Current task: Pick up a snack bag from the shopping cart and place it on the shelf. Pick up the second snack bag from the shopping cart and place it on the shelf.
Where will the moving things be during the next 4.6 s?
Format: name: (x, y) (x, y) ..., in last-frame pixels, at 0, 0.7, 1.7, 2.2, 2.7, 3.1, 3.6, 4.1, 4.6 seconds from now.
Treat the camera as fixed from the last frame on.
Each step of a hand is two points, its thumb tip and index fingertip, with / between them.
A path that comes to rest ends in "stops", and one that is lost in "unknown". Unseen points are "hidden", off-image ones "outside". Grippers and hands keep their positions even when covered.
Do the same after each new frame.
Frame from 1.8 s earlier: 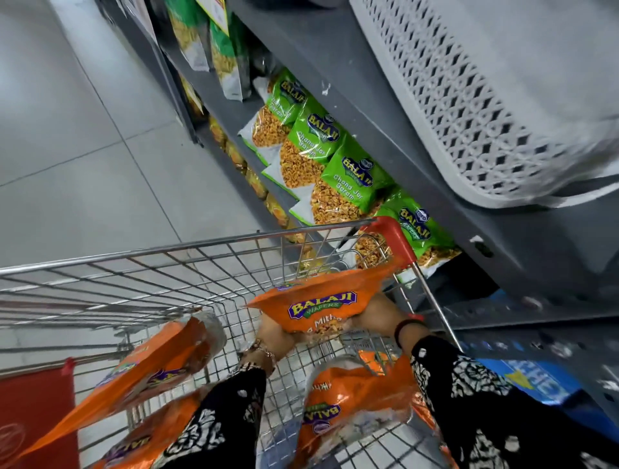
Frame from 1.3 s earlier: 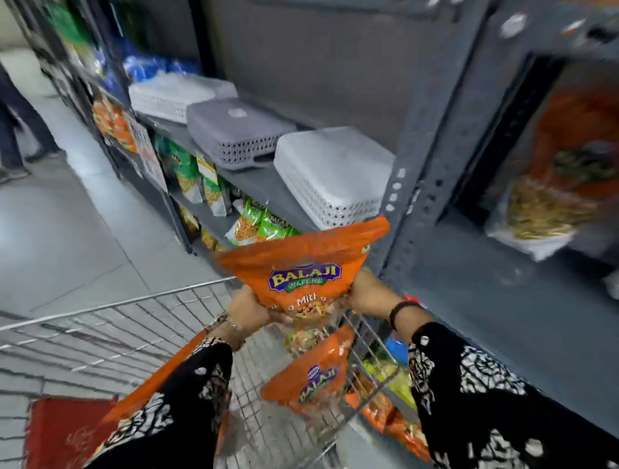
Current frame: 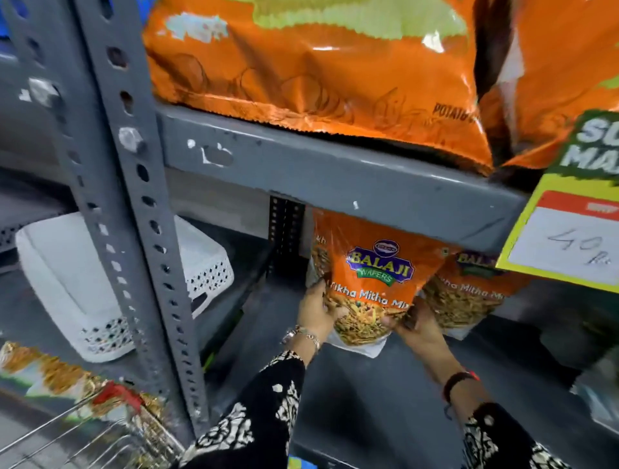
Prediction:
orange Balaji Tikha Mitha Mix bag: outside outside outside outside outside outside (558, 346) (547, 337) outside
left hand: (346, 309)/(331, 278) outside outside outside outside outside/(340, 416) (493, 370)/(466, 330) (463, 368)/(440, 321) outside
right hand: (380, 319)/(390, 298) outside outside outside outside/(163, 464) outside/(422, 441) (522, 393)/(535, 359) (500, 382)/(529, 358) outside

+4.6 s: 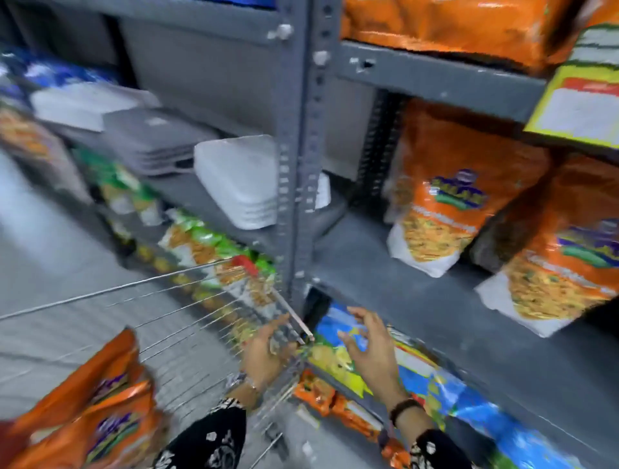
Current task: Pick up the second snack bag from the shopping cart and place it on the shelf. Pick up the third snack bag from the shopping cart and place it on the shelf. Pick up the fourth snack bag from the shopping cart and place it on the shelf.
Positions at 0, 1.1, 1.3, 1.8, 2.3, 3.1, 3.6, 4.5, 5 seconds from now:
orange Balaji Tikha Mitha Mix bag: (102, 435) (110, 427) (118, 409) (204, 288) (483, 246) (510, 264) stops
orange Balaji Tikha Mitha Mix bag: (87, 382) (87, 382) (87, 382) (87, 382) (87, 382) (87, 382) (87, 382) (102, 387) (140, 329)
left hand: (283, 349)/(281, 320) (127, 442)/(102, 450) (127, 445)/(103, 440) (207, 334)/(193, 301) (447, 285)/(433, 252) (441, 297)/(419, 256) (171, 376)/(155, 345) (115, 417)/(93, 408) (142, 369)/(123, 351)
right hand: (331, 337)/(334, 316) (141, 436)/(141, 418) (145, 425)/(142, 409) (226, 337)/(231, 309) (476, 293)/(497, 261) (498, 315)/(542, 304) (258, 339)/(267, 308) (139, 388)/(138, 369) (171, 352)/(174, 331)

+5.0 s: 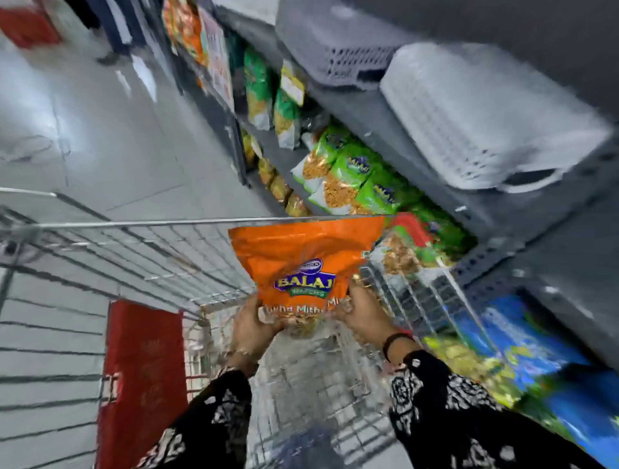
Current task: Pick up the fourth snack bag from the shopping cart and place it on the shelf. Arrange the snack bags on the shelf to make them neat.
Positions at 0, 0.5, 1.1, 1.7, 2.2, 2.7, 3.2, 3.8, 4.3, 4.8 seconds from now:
orange Balaji Tikha Mitha Mix bag: (305, 274) outside hidden hidden hidden hidden hidden hidden hidden hidden
left hand: (304, 321)/(283, 290) outside unknown
right hand: (331, 310)/(334, 286) outside unknown

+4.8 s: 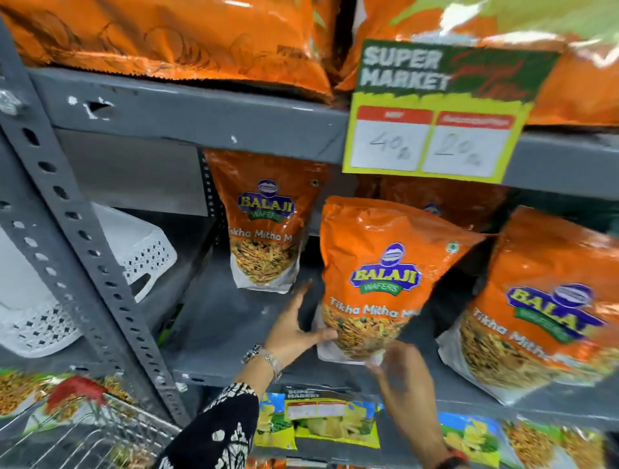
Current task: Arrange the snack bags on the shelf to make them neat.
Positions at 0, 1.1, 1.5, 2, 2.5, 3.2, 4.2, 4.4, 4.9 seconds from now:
orange Balaji Tikha Mitha Mix bag: (442, 203) (442, 203) (442, 203) (419, 246) (412, 252) (406, 243) outside stops
orange Balaji Tikha Mitha Mix bag: (379, 280) (257, 256) (254, 256) (248, 260) stops
orange Balaji Tikha Mitha Mix bag: (542, 309) (542, 309) (542, 309) (542, 309) (542, 309) (542, 309) (495, 307) (434, 291) (403, 285)
left hand: (339, 331)/(315, 281) (237, 315)/(215, 277) (239, 323)/(202, 287) (373, 310)/(349, 276) (396, 274)/(374, 250) (372, 279)/(348, 251) (457, 338)/(439, 302) (409, 330)/(390, 295) (390, 344)/(366, 297)
right hand: (367, 361)/(384, 341) (268, 329)/(289, 289) (283, 327)/(306, 290) (440, 285)/(446, 268) (416, 273)/(428, 263) (391, 281)/(413, 261) (497, 363)/(533, 333) (445, 345)/(470, 313) (414, 346)/(431, 307)

